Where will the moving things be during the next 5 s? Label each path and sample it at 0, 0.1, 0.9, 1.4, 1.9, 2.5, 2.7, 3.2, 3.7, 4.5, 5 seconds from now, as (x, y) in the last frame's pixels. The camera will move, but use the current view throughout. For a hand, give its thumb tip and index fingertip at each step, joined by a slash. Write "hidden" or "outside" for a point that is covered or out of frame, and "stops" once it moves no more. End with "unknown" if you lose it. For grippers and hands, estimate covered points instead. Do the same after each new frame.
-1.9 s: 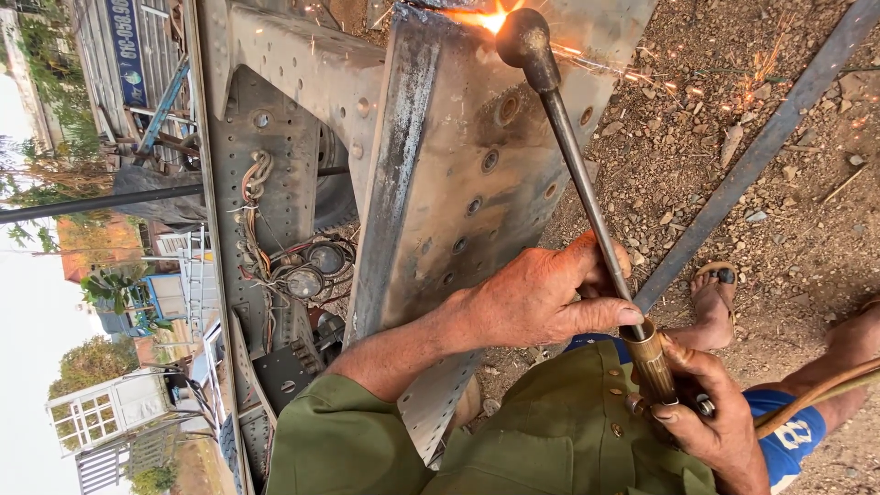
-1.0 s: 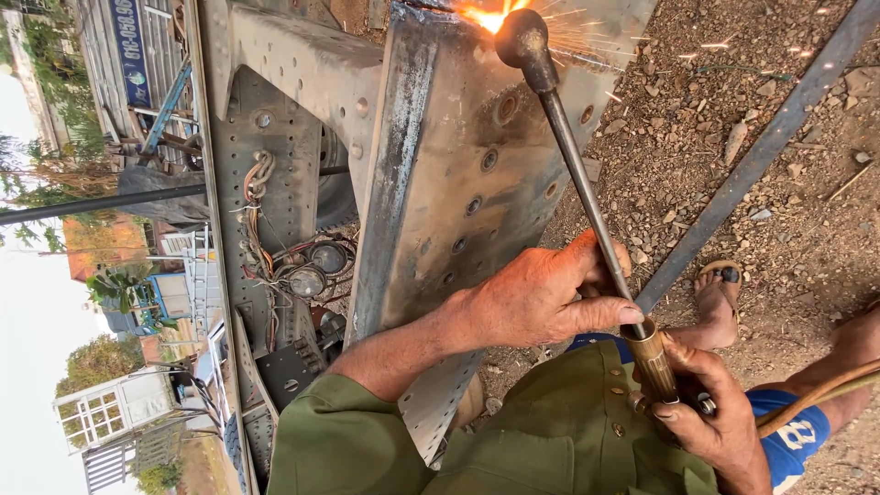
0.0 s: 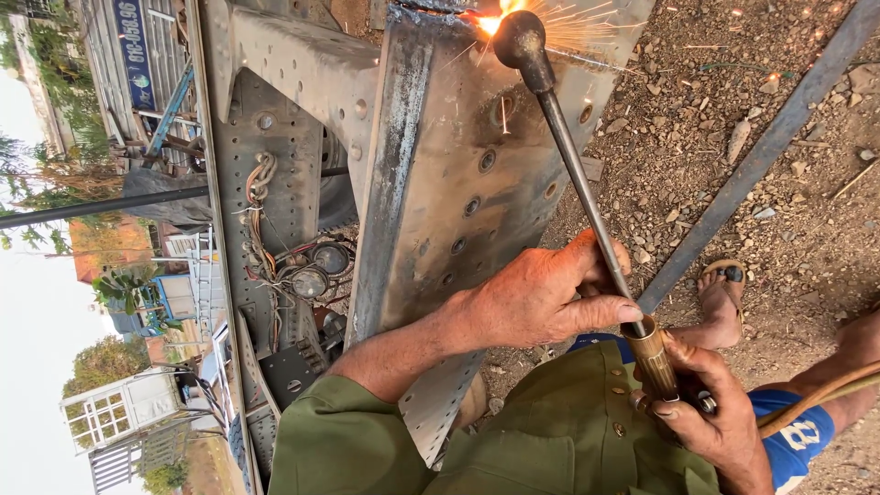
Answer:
gas cutting torch with brass handle: (594, 221) (594, 221) (593, 221) (592, 222) (593, 223) (592, 222) (592, 223) (592, 224) (593, 225) (792, 232) outside
left hand: (627, 316)/(621, 276) (627, 316)/(619, 278) (627, 315)/(619, 273) (628, 314)/(619, 275) (628, 315)/(620, 276) (626, 316)/(620, 272) (626, 315)/(619, 272) (625, 319)/(617, 272) (626, 318)/(617, 273) (489, 381)/(481, 364) (359, 294)/(355, 277)

